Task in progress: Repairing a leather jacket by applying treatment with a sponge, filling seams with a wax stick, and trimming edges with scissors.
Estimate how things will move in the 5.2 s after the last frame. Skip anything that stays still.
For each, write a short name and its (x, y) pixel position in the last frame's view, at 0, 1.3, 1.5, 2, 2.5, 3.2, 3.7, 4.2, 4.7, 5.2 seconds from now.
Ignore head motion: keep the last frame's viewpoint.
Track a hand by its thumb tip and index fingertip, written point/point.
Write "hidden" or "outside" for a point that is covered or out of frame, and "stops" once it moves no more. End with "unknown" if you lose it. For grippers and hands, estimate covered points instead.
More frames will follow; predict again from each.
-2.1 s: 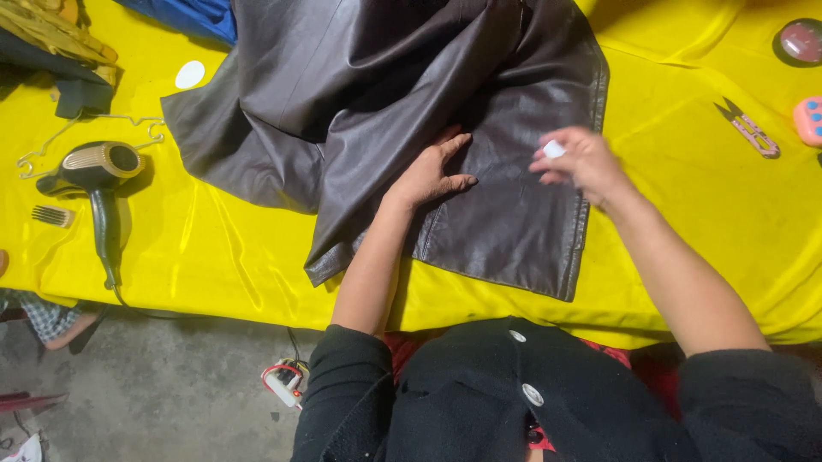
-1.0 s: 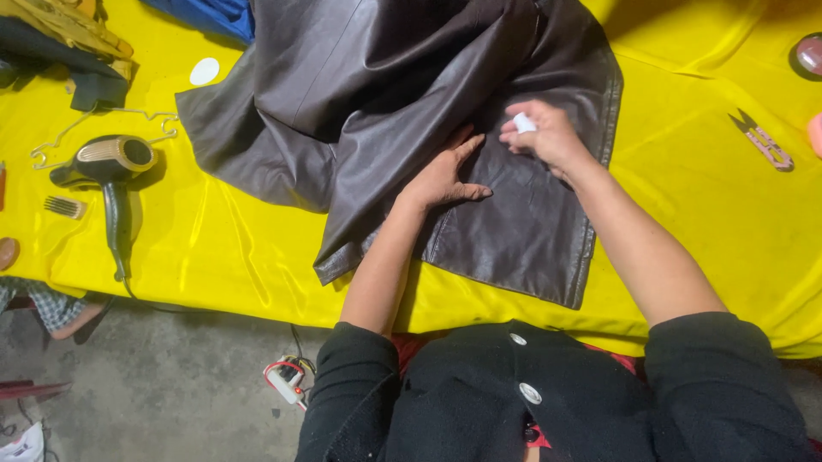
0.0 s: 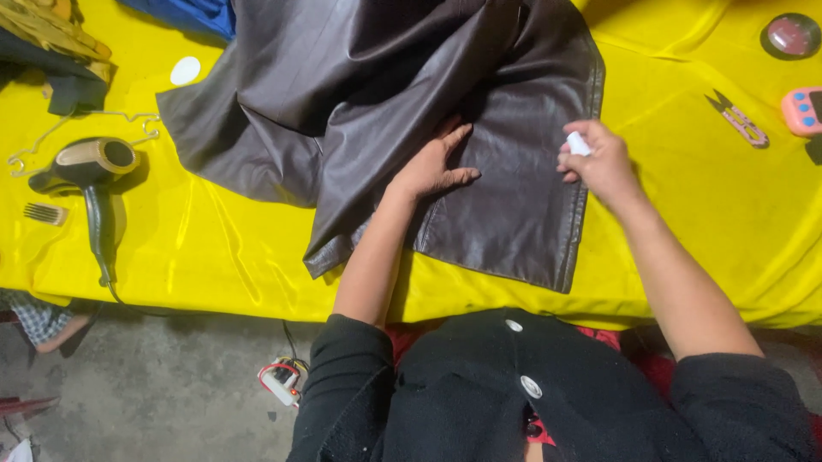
small spray bottle with white top: (578, 145) (594, 144) (532, 197) (539, 193) (589, 174) (537, 165) (530, 155) (495, 111) (514, 184) (530, 217)
left hand: (476, 176)/(470, 123) (475, 179)/(469, 128) (477, 181)/(469, 133) (478, 181)/(471, 133) (481, 196)/(480, 145) (503, 219)/(495, 165) (483, 247)/(480, 195) (475, 292)/(468, 239) (456, 280)/(460, 246) (387, 257)/(392, 248)
right hand: (558, 167)/(560, 134) (568, 165)/(573, 133) (526, 211)/(518, 180) (531, 211)/(520, 181) (566, 203)/(560, 168) (533, 180)/(528, 147) (517, 172)/(509, 143) (481, 138)/(479, 107) (506, 203)/(494, 172) (524, 230)/(505, 208)

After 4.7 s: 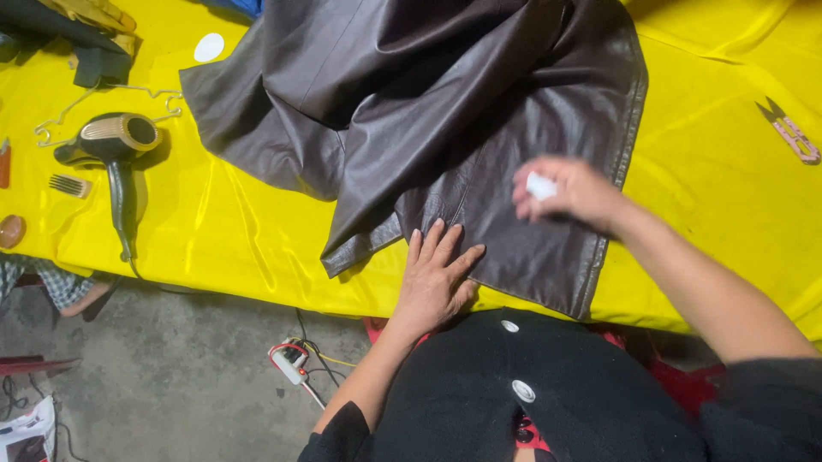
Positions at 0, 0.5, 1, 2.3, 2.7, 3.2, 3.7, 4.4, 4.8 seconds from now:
small spray bottle with white top: (541, 187) (555, 223) (517, 246) (603, 95) (603, 78) (583, 117) (503, 143) (550, 110) (514, 184)
left hand: (473, 283)/(479, 247) (403, 254)/(409, 245) (468, 182)/(493, 138) (535, 95)/(521, 55) (506, 188)/(497, 136) (495, 211)/(461, 164) (505, 204)/(472, 129) (474, 180)/(477, 134) (472, 173)/(482, 144)
right hand: (530, 206)/(521, 173) (547, 235)/(529, 211) (513, 254)/(492, 240) (601, 100)/(597, 76) (590, 95)/(590, 68) (568, 128)/(567, 96) (500, 154)/(489, 124) (537, 125)/(533, 94) (501, 200)/(487, 175)

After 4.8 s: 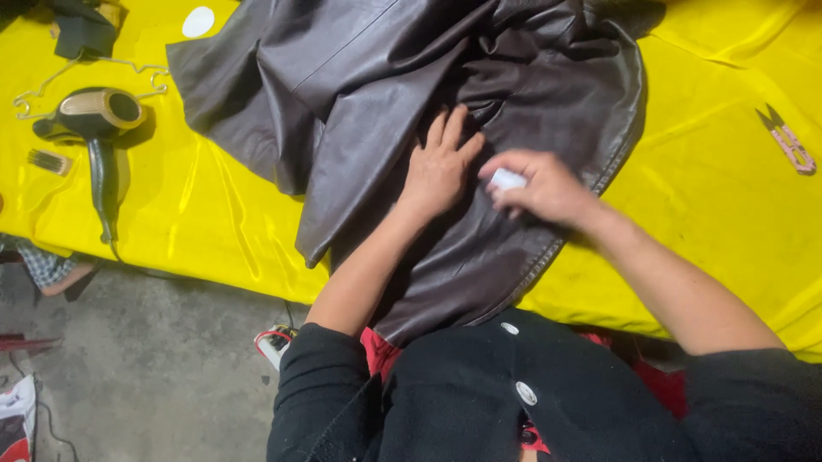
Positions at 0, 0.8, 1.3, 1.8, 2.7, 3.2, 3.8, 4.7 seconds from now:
small spray bottle with white top: (507, 181) (619, 164) (572, 162) (492, 188) (815, 69) outside stops
pink thread snips: (786, 141) (786, 141) (786, 141) (786, 141) (786, 141) (774, 132) (713, 156) hidden
left hand: (465, 167)/(477, 139) (492, 221)/(478, 140) (490, 221)/(475, 142) (480, 171)/(458, 105) (488, 195)/(480, 137) (488, 196)/(479, 137) (487, 190)/(469, 129) (467, 103)/(461, 73)
right hand: (494, 197)/(481, 171) (596, 174)/(594, 151) (557, 180)/(554, 147) (482, 201)/(475, 173) (800, 76)/(805, 46) (767, 142)/(780, 134) (711, 132)/(713, 128) (624, 180)/(637, 171)

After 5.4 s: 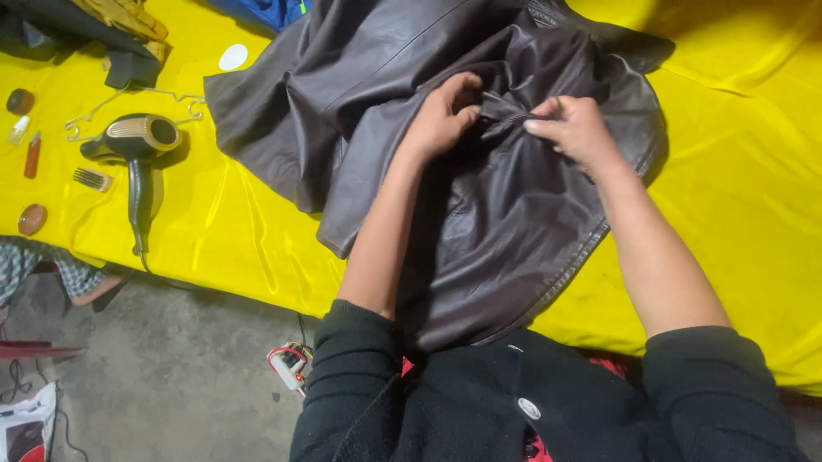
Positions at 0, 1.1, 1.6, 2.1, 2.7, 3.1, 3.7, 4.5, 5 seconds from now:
pink thread snips: hidden (556, 106) hidden hidden (510, 119) (542, 137) (540, 124) (539, 107) (510, 116)
left hand: (475, 114)/(480, 88) (504, 113)/(497, 125) (487, 109)/(491, 112) (481, 107)/(484, 112) (480, 105)/(482, 107) (482, 105)/(484, 107) (485, 104)/(490, 112) (493, 114)/(488, 121) (490, 112)/(493, 112)
right hand: (526, 124)/(533, 119) (518, 116)/(515, 116) (507, 119)/(511, 110) (512, 121)/(516, 97) (491, 130)/(493, 107) (511, 117)/(511, 98) (497, 120)/(505, 107) (512, 107)/(517, 108) (495, 134)/(497, 105)

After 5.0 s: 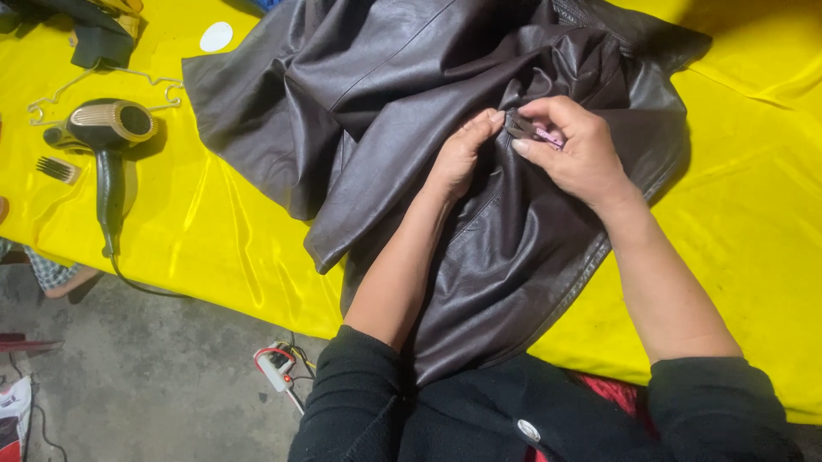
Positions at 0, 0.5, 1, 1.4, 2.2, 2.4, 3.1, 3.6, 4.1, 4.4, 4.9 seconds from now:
pink thread snips: (537, 131) (530, 132) hidden hidden (568, 126) (570, 122) (534, 136) (549, 132) (564, 129) (573, 127) hidden
left hand: (504, 116)/(506, 116) (497, 116)/(503, 107) (501, 119)/(505, 112) (512, 120)/(513, 115) (523, 134)/(523, 126) (520, 130)/(502, 147) (495, 115)/(498, 121) (497, 114)/(499, 120) (494, 116)/(491, 124) (525, 125)/(509, 143) (506, 117)/(504, 134)
right hand: (513, 147)/(517, 114) (511, 133)/(518, 117) (551, 101)/(542, 100) (546, 110)/(553, 104) (527, 124)/(542, 116) (533, 117)/(546, 112) (512, 140)/(515, 108) (518, 139)/(521, 121) (550, 114)/(554, 102) (537, 127)/(545, 123) (500, 147)/(523, 126)

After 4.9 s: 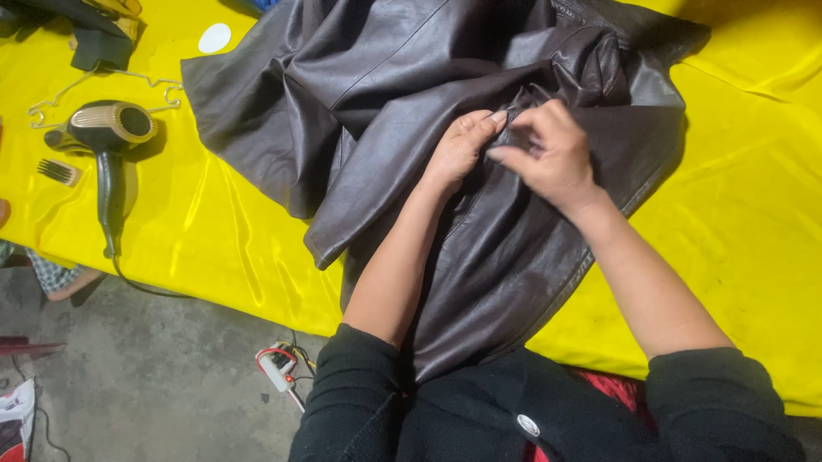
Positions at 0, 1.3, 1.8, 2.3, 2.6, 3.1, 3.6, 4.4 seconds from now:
pink thread snips: hidden (525, 157) (508, 162) (495, 165) (523, 162) (550, 133) (587, 124) (644, 110)
left hand: (502, 115)/(501, 131) (490, 122)/(485, 136) (484, 121)/(482, 132) (479, 120)/(478, 129) (481, 121)/(479, 130) (501, 131)/(490, 136) (527, 149)/(513, 150) (534, 147)/(502, 147)
right hand: (496, 145)/(519, 123) (494, 172)/(502, 151) (489, 173)/(484, 149) (485, 168)/(480, 149) (488, 171)/(484, 144) (528, 142)/(534, 123) (612, 127)/(629, 110) (607, 114)/(644, 71)

